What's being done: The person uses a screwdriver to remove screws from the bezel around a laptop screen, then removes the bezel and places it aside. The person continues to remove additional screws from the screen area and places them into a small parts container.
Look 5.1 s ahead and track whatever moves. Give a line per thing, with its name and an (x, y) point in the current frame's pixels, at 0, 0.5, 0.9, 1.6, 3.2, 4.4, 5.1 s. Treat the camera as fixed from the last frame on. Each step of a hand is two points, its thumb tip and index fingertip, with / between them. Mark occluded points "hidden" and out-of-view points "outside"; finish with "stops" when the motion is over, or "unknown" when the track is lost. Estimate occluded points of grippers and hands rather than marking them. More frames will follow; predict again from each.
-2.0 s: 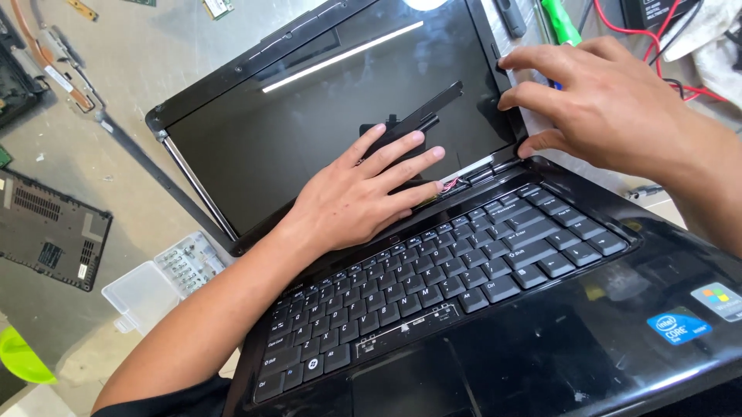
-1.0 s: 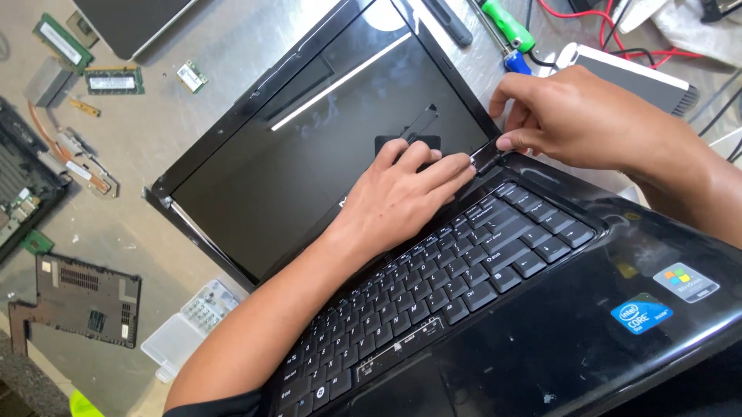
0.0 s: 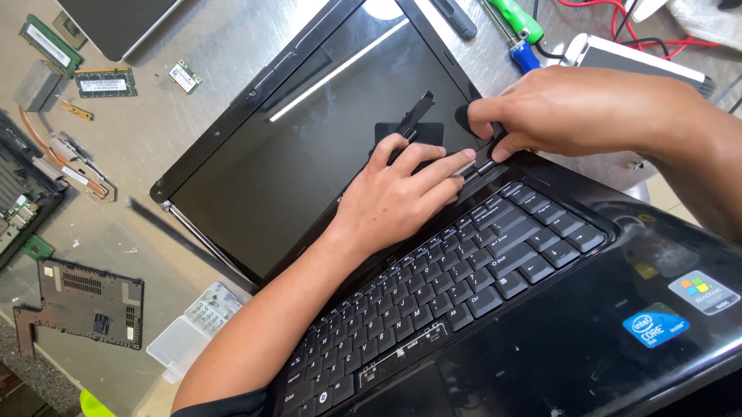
black plastic screen bezel: (325, 130) (327, 132) (326, 136) (331, 139) (294, 175) (308, 175) (311, 177)
left hand: (457, 180)/(446, 187) (457, 184)/(464, 177) (460, 187)/(472, 171) (456, 206)/(470, 185) (231, 321)/(227, 320) (261, 328)/(220, 310) (265, 327)/(214, 291)
right hand: (502, 158)/(502, 137) (503, 162)/(493, 136) (506, 153)/(490, 131) (540, 88)/(565, 66) (457, 160)/(416, 142) (474, 162)/(457, 150) (473, 167)/(456, 156)

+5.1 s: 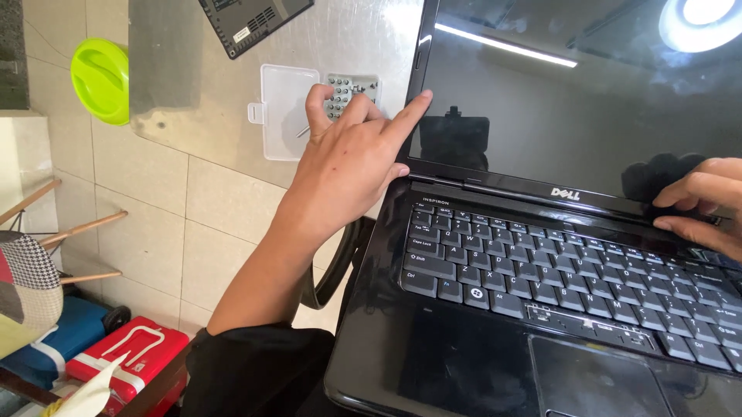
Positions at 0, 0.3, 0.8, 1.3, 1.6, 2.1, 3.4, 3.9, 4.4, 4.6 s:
black plastic screen bezel: (580, 93) (580, 96) (581, 99) (579, 101) (575, 101) (588, 86) (610, 97) (601, 94) stops
left hand: (403, 170)/(421, 94) (418, 174)/(429, 75) (415, 174)/(439, 91) (417, 176)/(407, 139) (421, 177)/(402, 149) (418, 179)/(419, 68) (428, 130)/outside (422, 125)/outside (430, 29)/(418, 1) (400, 7)/(412, 10)
right hand: (662, 225)/(658, 204) (665, 231)/(661, 203) (655, 231)/(657, 201) (644, 221)/(654, 210) (647, 220)/(656, 205) (644, 218)/(657, 207) (628, 35)/outside outside outside outside

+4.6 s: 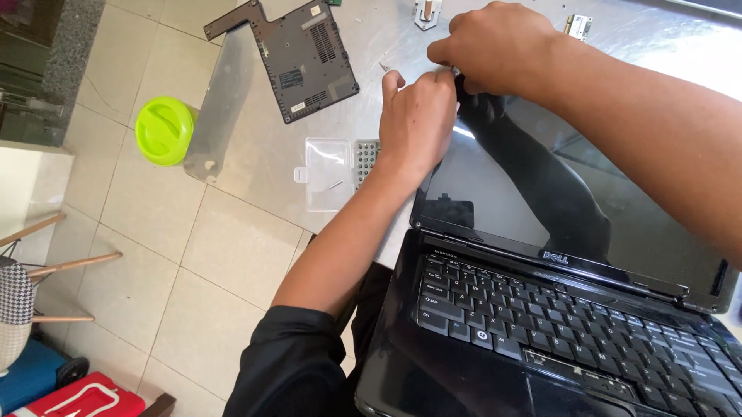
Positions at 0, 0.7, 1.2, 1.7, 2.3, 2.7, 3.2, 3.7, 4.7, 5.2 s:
black plastic screen bezel: (580, 176) (580, 174) (580, 176) (589, 180) (586, 184) (593, 182) (589, 182) (585, 180) (589, 178) (596, 180)
left hand: (433, 101)/(441, 104) (450, 105)/(449, 77) (438, 104)/(448, 86) (445, 78)/(461, 74) (545, 59)/(534, 68) (551, 63)/(547, 73) (608, 80)/(609, 81) (646, 82)/(682, 92) (698, 114)/(739, 100) (723, 142)/outside
right hand: (467, 76)/(452, 60) (479, 71)/(462, 53) (475, 60)/(460, 57) (505, 70)/(495, 49) (618, 89)/(627, 83) (679, 99)/(691, 88) (690, 92)/(676, 99) outside outside outside

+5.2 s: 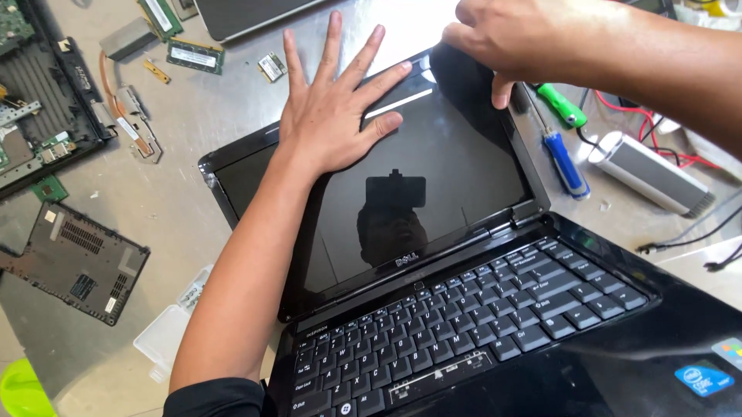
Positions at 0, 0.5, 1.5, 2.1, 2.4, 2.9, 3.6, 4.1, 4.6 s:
black plastic screen bezel: (377, 180) (380, 172) (402, 178) (417, 172) (420, 172) (412, 183) (394, 170) stops
left hand: (406, 114)/(409, 62) (409, 116)/(411, 69) (502, 232)/(521, 223) (533, 232)/(537, 219) (512, 226)/(538, 222) (416, 194)/(458, 198) (525, 123)/(522, 114) (521, 120)/(520, 124) (539, 157)/(542, 156)
right hand: (505, 100)/(460, 34) (544, 216)/(549, 180) (543, 209)/(551, 191) (560, 202)/(555, 197) (555, 192)/(554, 195) (539, 178)/(553, 187) (539, 181)/(526, 150) (558, 197)/(554, 195) (554, 195)/(556, 195)

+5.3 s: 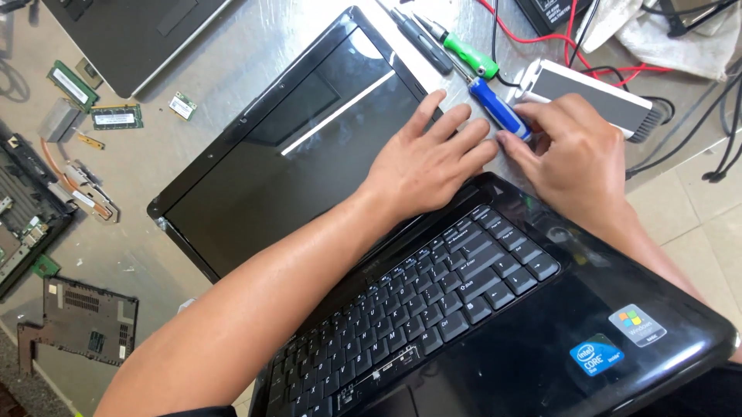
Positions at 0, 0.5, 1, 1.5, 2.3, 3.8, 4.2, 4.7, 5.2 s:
blue-handled screwdriver: (485, 95) (516, 103) (548, 94) (597, 72) (611, 93) (522, 122) (526, 122) (526, 118) (521, 118)
tiny screw: hidden hidden hidden hidden hidden (385, 148) (396, 153) (404, 161) (407, 168)
left hand: (479, 158)/(481, 145) (442, 182)/(473, 148) (456, 121)/(469, 105) (472, 83)/(468, 77) (439, 112)/(428, 103) (384, 152)/(385, 148) (392, 154)/(393, 154) (403, 164)/(399, 161) (408, 170)/(405, 164)
right hand: (505, 133)/(517, 111) (545, 128)/(545, 114) (573, 117)/(575, 114) (620, 116)/(613, 100) (662, 116)/(656, 94) (563, 118)/(572, 96) (573, 110)/(589, 84) (572, 111)/(596, 70) (562, 123)/(598, 75)

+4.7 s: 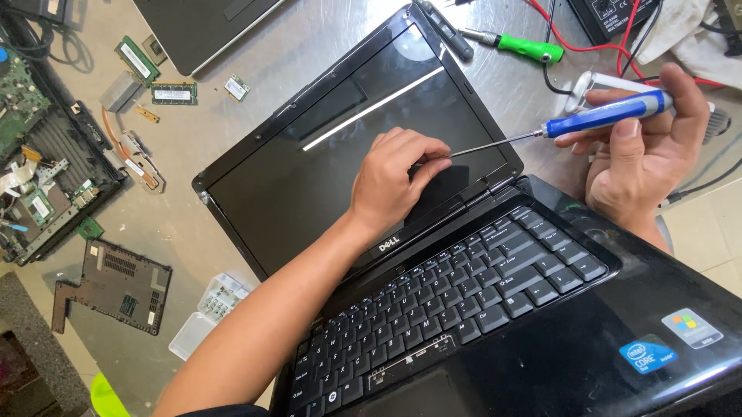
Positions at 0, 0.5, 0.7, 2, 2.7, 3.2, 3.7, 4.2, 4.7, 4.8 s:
blue-handled screwdriver: (574, 124) (570, 124) (569, 123) (662, 149) (604, 159) (615, 149) (611, 166) (592, 162) (601, 160) (605, 161)
tiny screw: (449, 156) (451, 163) (452, 163) (520, 173) (532, 172) stops
left hand: (447, 160)/(444, 156) (451, 166)/(450, 159) (453, 170)/(450, 159) (474, 193)/(494, 170) (471, 206)/(497, 173) (478, 199)/(488, 181) (481, 198)/(486, 192) (476, 194)/(481, 191) stops
right hand: (630, 117)/(659, 78) (619, 128)/(660, 83) (606, 119)/(660, 79) (695, 157)/outside (568, 186)/(664, 145) (670, 170)/(674, 131) (615, 193)/(665, 161) (618, 185)/(639, 163) (592, 187)/(659, 161) (611, 187)/(663, 156)

